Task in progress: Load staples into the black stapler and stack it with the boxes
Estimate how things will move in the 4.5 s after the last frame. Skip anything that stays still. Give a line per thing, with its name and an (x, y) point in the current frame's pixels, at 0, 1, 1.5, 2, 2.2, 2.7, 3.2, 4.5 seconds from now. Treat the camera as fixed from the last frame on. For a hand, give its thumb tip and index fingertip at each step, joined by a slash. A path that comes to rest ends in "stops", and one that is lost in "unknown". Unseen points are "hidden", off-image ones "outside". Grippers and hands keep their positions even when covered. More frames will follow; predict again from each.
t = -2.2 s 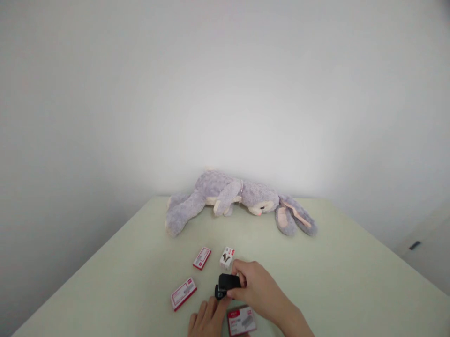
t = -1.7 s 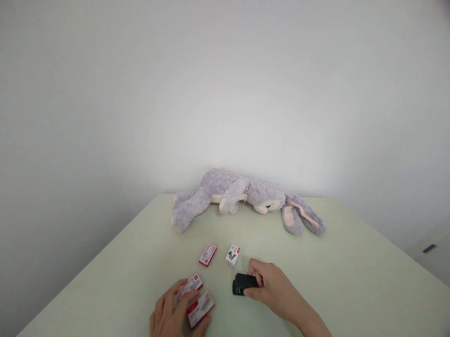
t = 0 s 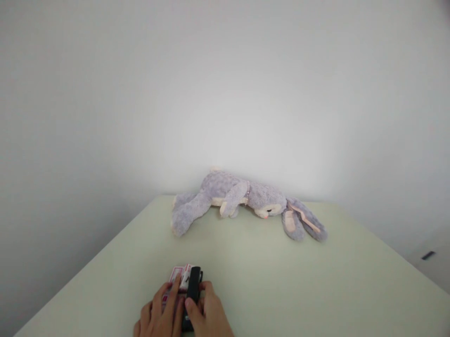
black stapler: (193, 295) (178, 292) (180, 287) stops
red and white staple box with staple picture: (179, 304) (168, 295) (165, 296) stops
pink-bordered staple box: (166, 301) (158, 298) (155, 296) stops
pink-bordered staple box: (176, 274) (164, 267) stops
small white box with black picture: (186, 276) (173, 268) stops
left hand: (177, 307)/(181, 282) (162, 292)/(167, 273) (168, 294)/(165, 273) (235, 301)/(237, 277) stops
right hand: (186, 297)/(192, 290) (175, 293)/(178, 292) (226, 290)/(226, 276) (256, 302)/(256, 278) stops

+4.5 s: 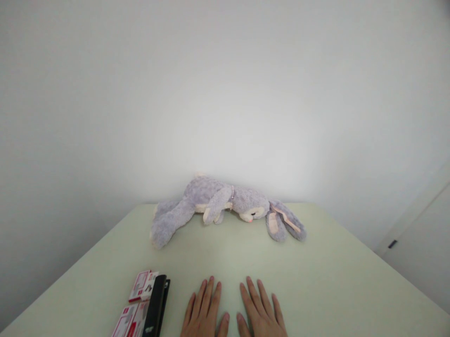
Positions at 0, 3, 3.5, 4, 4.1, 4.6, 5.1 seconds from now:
red and white staple box with staple picture: (139, 319) hidden (232, 330) (236, 327) (241, 323) (225, 329) (243, 322)
right hand: (243, 310)/(241, 285) (284, 302)/(277, 297) (235, 317)/(245, 331) (246, 323)/(257, 332) (251, 319)/(258, 329) (237, 322)/(228, 330) (262, 317)/(250, 302)

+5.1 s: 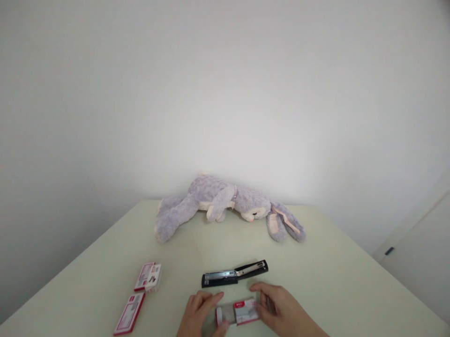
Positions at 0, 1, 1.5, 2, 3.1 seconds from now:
black stapler: (235, 274) (246, 293) (247, 294) (249, 294) (248, 287)
red and white staple box with staple picture: (243, 312) (240, 324) stops
left hand: (218, 321)/(222, 294) (223, 312)/(225, 296) (223, 315)/(225, 296) (224, 313)/(226, 296) (242, 336)/(249, 315)
right hand: (261, 310)/(250, 296) (234, 301)/(229, 299) (240, 300)/(235, 294) (266, 299)/(264, 300) (242, 281)/(250, 285)

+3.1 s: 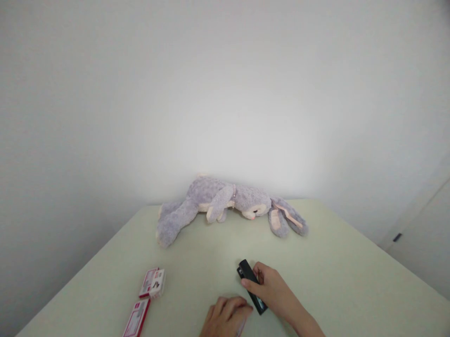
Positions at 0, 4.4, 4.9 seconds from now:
black stapler: (252, 286) (243, 304) (243, 304)
small white box with black picture: (157, 283) (183, 283) (229, 283)
left hand: (249, 336)/(255, 314) (185, 273)/(184, 270) (226, 274)/(227, 271)

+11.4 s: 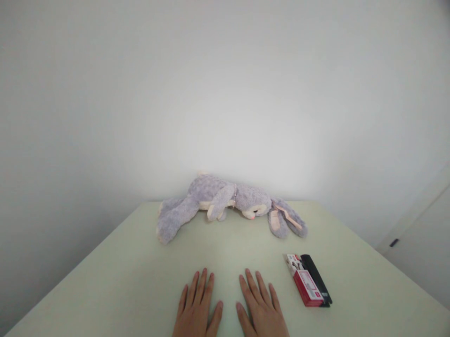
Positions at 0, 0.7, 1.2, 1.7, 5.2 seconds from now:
black stapler: (317, 280) (317, 280) (256, 286) (243, 288) (249, 291)
pink-bordered staple box: (309, 286) (309, 286) (247, 294) (226, 305) (200, 266)
small white box with black picture: (295, 263) (295, 263) (243, 268) (223, 274) (228, 259)
left hand: (219, 302)/(214, 276) (302, 277)/(293, 266) (239, 283)/(239, 274) (231, 310)/(221, 281) outside/(220, 310)
right hand: (241, 305)/(240, 276) (326, 271)/(319, 261) (260, 289)/(256, 271) (243, 288)/(247, 269) (250, 299)/(246, 298)

